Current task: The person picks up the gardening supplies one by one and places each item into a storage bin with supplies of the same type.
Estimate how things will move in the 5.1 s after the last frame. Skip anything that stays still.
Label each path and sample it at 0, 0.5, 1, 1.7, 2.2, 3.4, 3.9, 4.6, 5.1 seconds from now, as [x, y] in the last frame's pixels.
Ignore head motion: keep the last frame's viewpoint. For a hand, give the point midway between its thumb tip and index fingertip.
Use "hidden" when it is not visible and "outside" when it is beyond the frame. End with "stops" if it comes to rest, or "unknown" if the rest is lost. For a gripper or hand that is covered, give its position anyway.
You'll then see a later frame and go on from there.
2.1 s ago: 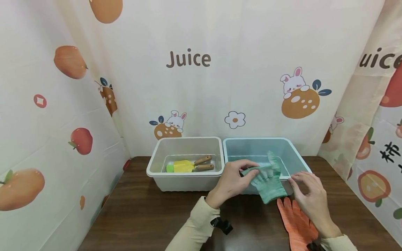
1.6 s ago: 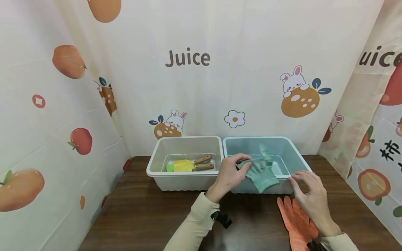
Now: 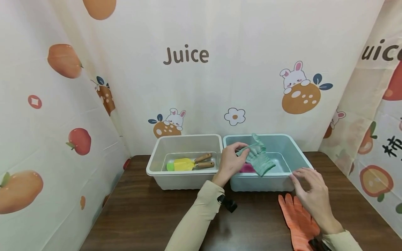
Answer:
green gardening glove: [258, 158] [257, 155] [256, 154] [247, 164] stops
left hand: [250, 149] [249, 147] [246, 146] [248, 149] [248, 151] [253, 160] [260, 166] [272, 178] [275, 185]

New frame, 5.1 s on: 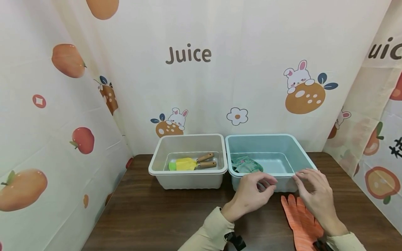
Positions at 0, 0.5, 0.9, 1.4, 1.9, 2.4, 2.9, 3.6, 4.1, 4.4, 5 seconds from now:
orange gardening glove: [303, 222] [303, 222] [303, 222] [303, 222] [303, 222] [303, 222] [303, 222] [303, 224] [294, 232] stops
left hand: [278, 186] [280, 193] [285, 200] [287, 204] [290, 213] [292, 217] [296, 229] [296, 240] [294, 240] [293, 240] [291, 236]

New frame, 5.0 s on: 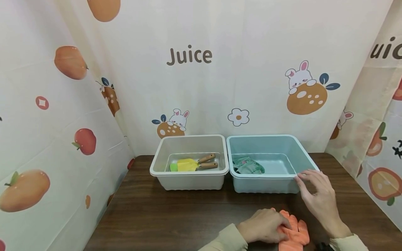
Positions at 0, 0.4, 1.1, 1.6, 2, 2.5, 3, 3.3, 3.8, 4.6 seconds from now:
orange gardening glove: [293, 234] [293, 233] [299, 232] [299, 227] [298, 223] [299, 218] [291, 206] [290, 202] [284, 192] [275, 174]
left hand: [293, 238] [293, 234] [299, 232] [298, 225] [297, 221] [296, 216] [288, 203] [286, 199] [280, 190] [270, 173]

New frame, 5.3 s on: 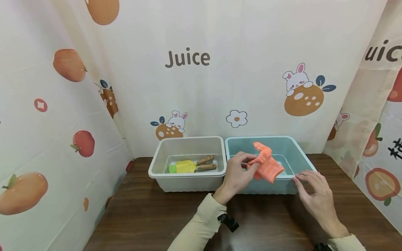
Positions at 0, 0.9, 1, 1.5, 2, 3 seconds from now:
orange gardening glove: [266, 163] [264, 157] [263, 157] [260, 155] [260, 155] [262, 166]
left hand: [260, 162] [258, 157] [257, 157] [255, 155] [256, 154] [252, 161]

